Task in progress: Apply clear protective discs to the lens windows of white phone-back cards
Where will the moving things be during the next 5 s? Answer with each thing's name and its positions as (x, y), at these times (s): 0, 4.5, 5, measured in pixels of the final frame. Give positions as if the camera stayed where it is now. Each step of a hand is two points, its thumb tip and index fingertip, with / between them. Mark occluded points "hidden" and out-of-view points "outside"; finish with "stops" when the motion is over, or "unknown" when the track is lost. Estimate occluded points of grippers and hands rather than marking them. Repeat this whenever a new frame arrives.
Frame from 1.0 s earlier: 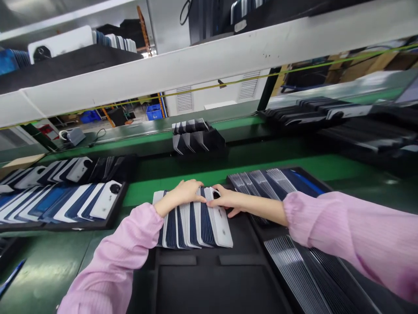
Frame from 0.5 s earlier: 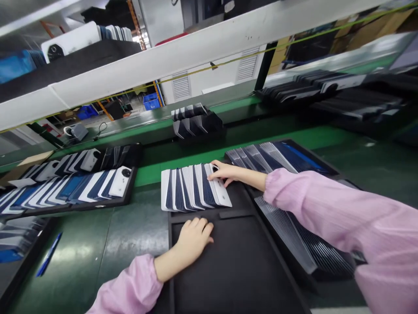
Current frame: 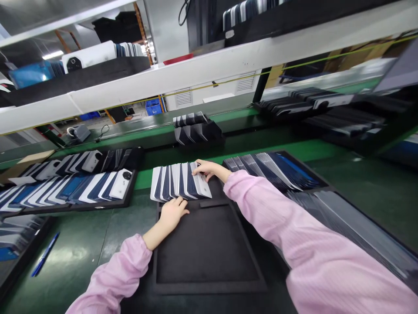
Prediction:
black foam tray: (202, 231) (204, 222) (204, 222)
row of white and blue phone backs: (179, 181) (163, 177) (163, 177)
left hand: (187, 212)/(185, 205) (170, 212)/(210, 217) (161, 198)/(206, 213)

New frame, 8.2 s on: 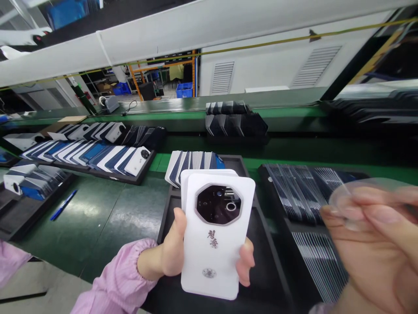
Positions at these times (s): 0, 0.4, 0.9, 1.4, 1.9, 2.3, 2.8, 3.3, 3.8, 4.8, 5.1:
stack of white phone-back cards: (213, 232) (211, 235) (211, 237) (228, 240) (229, 242) (223, 232) (207, 210) (180, 191) (202, 210) (218, 229) (202, 224)
white phone-back card: (214, 235) (213, 238) (214, 240) (228, 243) (227, 243) (223, 233) (266, 202) (226, 233) (239, 257) stops
white phone-back card: hidden hidden hidden hidden hidden hidden (210, 211) (183, 193) (205, 212) (220, 235) (205, 228)
clear protective disc: (359, 201) (343, 205) (338, 203) (287, 226) (250, 218) (238, 203) (292, 182) (223, 204) hidden hidden hidden
clear protective disc: hidden hidden hidden hidden hidden hidden (211, 182) (181, 163) (213, 185) (237, 212) (293, 220)
left hand: (173, 203)/(249, 255) (171, 201)/(247, 261) (175, 196)/(246, 262) (206, 201)/(262, 257) (210, 204)/(264, 251) (222, 218)/(258, 244) (221, 211)/(223, 197) (183, 174)/(201, 166) (193, 182)/(231, 195) (221, 216)/(243, 239) (184, 196)/(236, 202)
right hand: (344, 203)/(379, 198) (334, 198)/(381, 190) (333, 200)/(377, 188) (298, 204)/(336, 189) (267, 206)/(288, 189) (266, 192)/(343, 167) (285, 188)/(315, 182) (223, 211)/(220, 201) (256, 194)/(248, 189) (249, 200)/(247, 210) (341, 215)/(340, 233)

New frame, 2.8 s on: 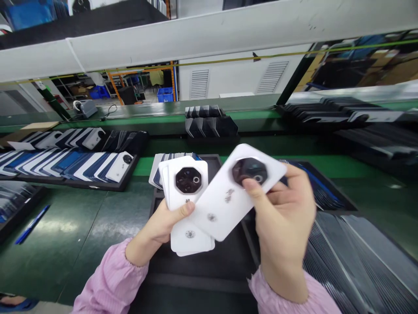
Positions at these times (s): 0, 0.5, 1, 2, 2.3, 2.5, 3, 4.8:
stack of white phone-back cards: (186, 205) (161, 191) (182, 205) (196, 220) (180, 216) (184, 217) (185, 218) hidden
white phone-back card: (235, 192) (208, 226) (220, 246) stops
white phone-back card: (189, 206) (164, 192) (184, 207) (198, 225) (183, 220) (186, 221) (187, 224) hidden
clear protective disc: (250, 173) (202, 199) hidden hidden hidden hidden hidden hidden
clear protective disc: (189, 180) (160, 164) (190, 182) (210, 202) (248, 201) (271, 173) (270, 168) hidden
left hand: (197, 203)/(201, 192) (162, 174)/(180, 165) (172, 181)/(206, 189) (197, 207)/(218, 226) (163, 193)/(209, 194) (166, 197)/(214, 198) (166, 199)/(215, 201) unknown
right hand: (244, 178)/(265, 171) (203, 205)/(200, 197) (226, 186)/(220, 183) (219, 191)/(218, 200) (275, 192)/(276, 206) (270, 169)/(277, 183) (261, 167)/(273, 170) unknown

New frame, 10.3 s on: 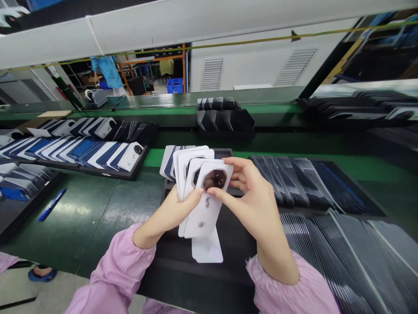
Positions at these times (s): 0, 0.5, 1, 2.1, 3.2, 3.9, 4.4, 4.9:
stack of white phone-back cards: (191, 190) (158, 167) (195, 197) (189, 200) (192, 209) (194, 216) stops
white phone-back card: (208, 200) (209, 217) (222, 243) stops
white phone-back card: hidden (165, 172) (196, 203) (189, 205) (195, 217) (195, 224) stops
clear protective disc: (215, 180) (208, 197) hidden hidden hidden hidden hidden hidden
clear protective disc: hidden (157, 148) (206, 180) (222, 198) (255, 165) (255, 167) stops
left hand: (203, 186)/(203, 173) (154, 149)/(173, 147) (193, 178)/(215, 203) (179, 174)/(212, 195) (175, 186)/(219, 186) (177, 184)/(225, 191) (178, 185)/(226, 194) (179, 188)/(224, 194)
right hand: (209, 185)/(221, 164) (205, 196)/(209, 194) (225, 176)/(225, 173) (232, 190)/(228, 202) (255, 164)/(268, 152) (252, 165)/(268, 152) stops

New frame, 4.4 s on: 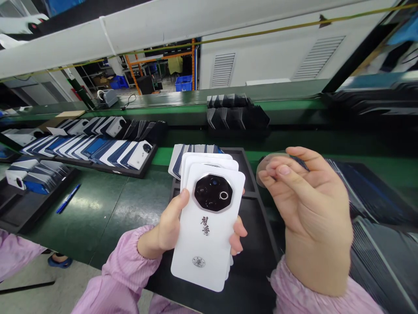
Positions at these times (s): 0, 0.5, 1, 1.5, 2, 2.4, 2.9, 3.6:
stack of white phone-back cards: (206, 220) (207, 218) (210, 211) (210, 210) (211, 211) (208, 199) (171, 165) (204, 196)
white phone-back card: (206, 227) (207, 226) (211, 217) (212, 215) (212, 215) (218, 210) (232, 222) (233, 243)
clear protective disc: (272, 169) (272, 171) (258, 180) (227, 188) (225, 190) (226, 187) (225, 202) hidden
left hand: (188, 185)/(239, 196) (189, 189)/(237, 196) (202, 180)/(240, 202) (207, 181)/(239, 200) (210, 182)/(240, 203) (224, 195)/(233, 190) (167, 147)/(185, 144) (212, 184)/(224, 208)
right hand: (272, 166)/(290, 152) (272, 168)/(291, 152) (269, 172)/(292, 156) (243, 179)/(258, 156) (234, 186)/(244, 156) (225, 182)/(245, 152) (227, 196)/(222, 190) (224, 178)/(222, 173)

